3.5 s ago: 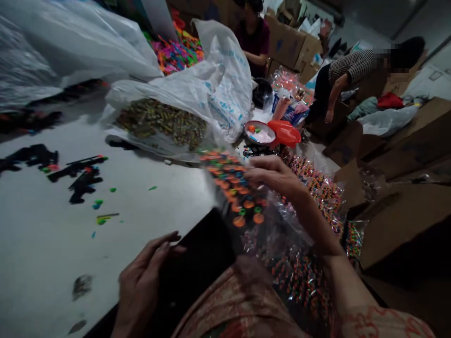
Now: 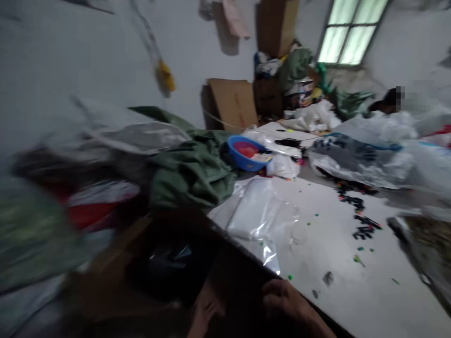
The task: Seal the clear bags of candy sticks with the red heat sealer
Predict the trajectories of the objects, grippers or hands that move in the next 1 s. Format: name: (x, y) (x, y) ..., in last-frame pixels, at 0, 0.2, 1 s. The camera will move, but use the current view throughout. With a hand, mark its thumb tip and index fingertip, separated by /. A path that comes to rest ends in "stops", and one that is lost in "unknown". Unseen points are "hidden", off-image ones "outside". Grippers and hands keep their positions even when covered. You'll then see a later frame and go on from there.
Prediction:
right hand: (265, 299)/(263, 292) (349, 285)/(344, 275) outside

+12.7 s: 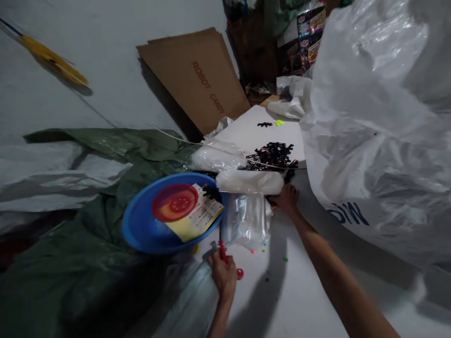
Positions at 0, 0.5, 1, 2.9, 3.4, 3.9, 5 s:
small handful of black and red toy pieces: (283, 190) (294, 228) hidden hidden hidden hidden hidden
folded bundle of clear plastic bags: (247, 207) (247, 207) (247, 207) (255, 198) (252, 199) (259, 190) (259, 190)
left hand: (229, 254)/(227, 248) (287, 235)/(287, 230) unknown
right hand: (273, 196)/(285, 186) (291, 230)/(293, 228) unknown

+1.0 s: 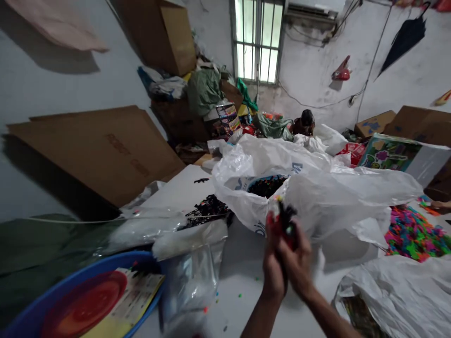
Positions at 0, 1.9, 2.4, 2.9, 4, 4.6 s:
folded bundle of clear plastic bags: (190, 268) (203, 253) (199, 256) (205, 244) stops
left hand: (273, 229)/(276, 215) (209, 247)/(209, 236) (208, 269)/(211, 253) (198, 242)/(196, 239) (204, 264)/(208, 263) (199, 266)/(196, 260)
right hand: (277, 234)/(285, 214) (271, 236)/(272, 225) (275, 236)/(273, 228) (233, 226)/(240, 220) (203, 248)/(192, 253) (231, 242)/(233, 237)

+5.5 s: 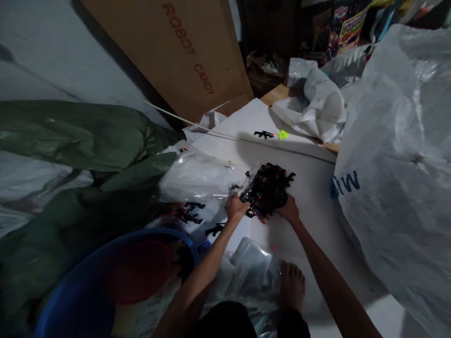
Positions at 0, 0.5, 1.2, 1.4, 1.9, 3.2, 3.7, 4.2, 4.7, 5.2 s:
bunch of black toy guns: (265, 199) (261, 211) hidden outside hidden hidden hidden hidden hidden hidden
bunch of black toy guns with colored tips: (271, 181) (271, 181) (290, 181) (292, 189) (272, 180) (281, 192) hidden hidden hidden hidden
black plastic grid tray: hidden hidden hidden hidden hidden (256, 239) (256, 239) (256, 239) (261, 238) (273, 234)
left hand: (248, 204)/(244, 197) (256, 220)/(249, 207) (315, 203)/(324, 185) outside (278, 197)/(268, 178) (276, 192)/(281, 185) unknown
right hand: (279, 209)/(287, 200) (265, 211)/(267, 206) unknown

